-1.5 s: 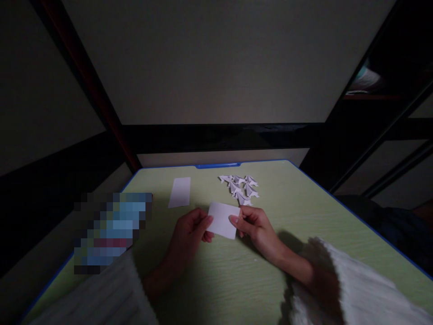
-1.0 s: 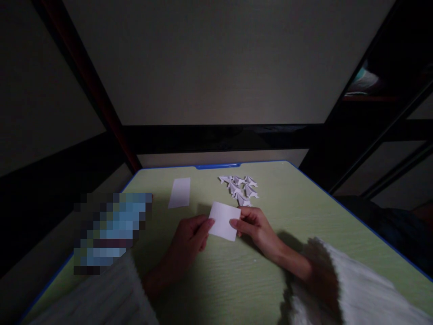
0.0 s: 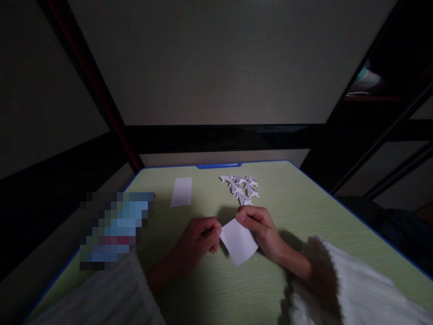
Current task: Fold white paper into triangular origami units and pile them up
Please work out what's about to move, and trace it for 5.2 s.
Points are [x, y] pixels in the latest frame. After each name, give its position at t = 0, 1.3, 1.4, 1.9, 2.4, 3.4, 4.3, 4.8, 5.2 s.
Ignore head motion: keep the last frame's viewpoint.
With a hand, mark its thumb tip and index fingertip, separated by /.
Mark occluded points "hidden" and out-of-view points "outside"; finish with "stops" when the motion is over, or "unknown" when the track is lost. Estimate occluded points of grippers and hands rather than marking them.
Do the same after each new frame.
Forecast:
small white origami paper square: [239, 241] [217, 243] [215, 239] [209, 222] [219, 225] [225, 219] stops
left hand: [221, 230]/[219, 243] [215, 217]/[204, 235] [207, 212]/[198, 229] [205, 206]/[200, 222] [220, 224]/[215, 236] [224, 221]/[226, 223] [224, 219]/[227, 226] [222, 219]/[225, 226] [223, 220]/[226, 229]
right hand: [236, 216]/[243, 229] [230, 227]/[238, 242] [234, 223]/[239, 239] [223, 236]/[216, 231] [227, 223]/[231, 223] [227, 217]/[236, 225] [229, 215]/[236, 225] [229, 214]/[235, 222] [231, 215]/[247, 217]

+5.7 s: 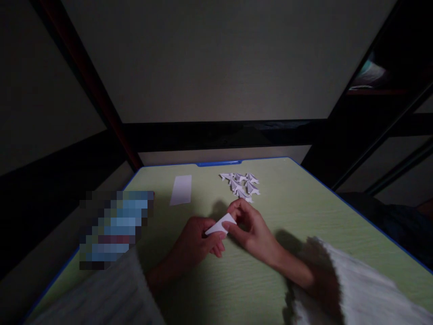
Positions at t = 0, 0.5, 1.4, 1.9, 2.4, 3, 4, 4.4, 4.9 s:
small white origami paper square: [221, 226] [223, 226] [224, 233] [242, 210] [222, 232] [195, 212] [217, 222] [220, 219] [221, 219]
left hand: [228, 234]/[224, 247] [226, 235]/[222, 248] [219, 228]/[221, 238] [197, 206]/[199, 212] [217, 221]/[214, 234] [190, 203]/[190, 215] [212, 214]/[209, 225] [221, 227]/[220, 227] [217, 221]/[216, 221]
right hand: [224, 225]/[229, 216] [224, 227]/[228, 218] [227, 225]/[228, 234] [248, 204]/[250, 214] [225, 224]/[228, 236] [233, 221]/[234, 228] [226, 220]/[223, 218] [230, 211]/[232, 222] [230, 211]/[232, 221]

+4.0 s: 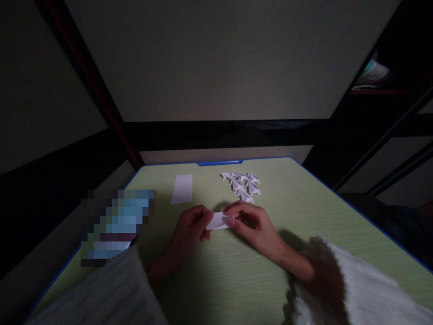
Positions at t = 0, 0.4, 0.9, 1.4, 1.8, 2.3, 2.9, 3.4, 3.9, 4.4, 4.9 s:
small white origami paper square: [219, 221] [222, 218] [223, 218] [223, 223] [222, 224] [229, 219] [226, 221] [218, 219] [221, 224] [222, 223] [226, 220]
left hand: [214, 214]/[211, 225] [223, 227]/[221, 227] [219, 221]/[218, 221] [219, 221]/[214, 215] [215, 220]/[213, 218] [216, 225]/[232, 221] [218, 219]/[224, 219] [215, 214]/[216, 215] [220, 225]/[225, 229] [222, 225]/[226, 231] [226, 222]/[227, 235]
right hand: [228, 220]/[224, 218] [232, 210]/[233, 221] [232, 211]/[234, 221] [230, 212]/[234, 221] [228, 215]/[235, 236] [233, 207]/[236, 229] [228, 214]/[234, 212] [231, 225]/[223, 223] [224, 230]/[226, 232] [226, 219]/[232, 224] [228, 216]/[234, 223]

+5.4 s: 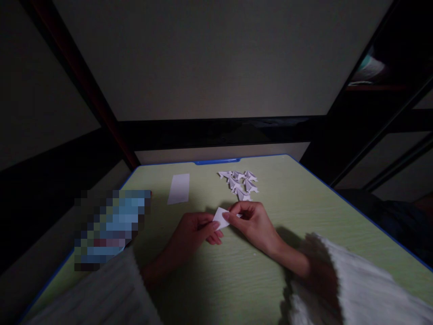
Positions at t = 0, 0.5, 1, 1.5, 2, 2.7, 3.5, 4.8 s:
small white origami paper square: [221, 218] [221, 219] [221, 217] [218, 215] [215, 224] [218, 222] [218, 238] [217, 226]
left hand: [222, 224]/[223, 233] [222, 225]/[221, 235] [220, 223]/[219, 228] [215, 219]/[214, 226] [215, 221]/[215, 207] [209, 214]/[207, 228] [219, 229]/[217, 243] [213, 219]/[211, 232]
right hand: [225, 215]/[230, 222] [223, 218]/[237, 214] [220, 223]/[233, 201] [238, 200]/[251, 193] [227, 222]/[221, 225] [224, 220]/[226, 222] [220, 229]/[222, 237] [223, 220]/[223, 231]

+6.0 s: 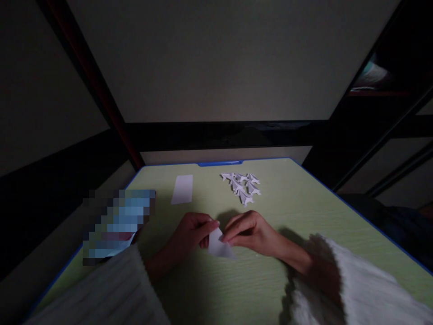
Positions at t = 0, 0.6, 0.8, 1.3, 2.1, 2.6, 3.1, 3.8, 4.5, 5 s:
small white origami paper square: [219, 245] [225, 231] [225, 232] [226, 235] [224, 229] [228, 226] [224, 223] [216, 240] [215, 235] [222, 225]
left hand: [220, 222]/[212, 239] [222, 227]/[227, 237] [223, 228]/[228, 237] [227, 227]/[227, 241] [219, 221]/[217, 240] [223, 229]/[224, 244] [221, 227]/[217, 243] [225, 225]/[213, 235] [224, 220]/[217, 233] [219, 219]/[223, 214]
right hand: [227, 244]/[219, 244] [224, 224]/[232, 232] [225, 224]/[233, 231] [226, 225]/[233, 234] [223, 223]/[232, 234] [227, 215]/[236, 227] [225, 220]/[234, 230] [226, 229]/[236, 242] [227, 228]/[230, 230] [228, 221]/[230, 220]

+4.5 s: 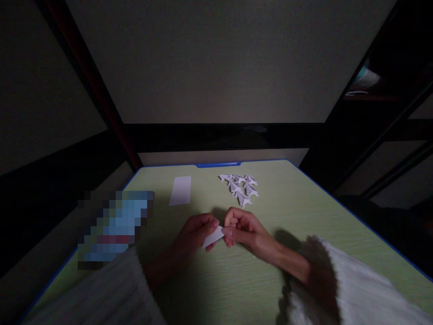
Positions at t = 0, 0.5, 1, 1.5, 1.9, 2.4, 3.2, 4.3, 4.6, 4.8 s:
small white origami paper square: [214, 237] [220, 227] [217, 226] [218, 222] [219, 222] [219, 222] [223, 217] [225, 219] [226, 226] [227, 225]
left hand: [223, 221]/[216, 235] [218, 220]/[221, 216] [215, 214]/[211, 224] [215, 217]/[213, 233] [218, 217]/[213, 233] [218, 219]/[213, 234] [225, 234]/[219, 221] [217, 218]/[216, 215] [221, 225]/[224, 213] [223, 225]/[223, 213]
right hand: [226, 230]/[229, 231] [227, 222]/[229, 221] [223, 226]/[224, 223] [224, 218]/[224, 223] [226, 225]/[230, 229] [226, 226]/[230, 226] [224, 224]/[231, 223] [225, 222]/[224, 222] [220, 228]/[218, 231] [222, 226]/[227, 230]

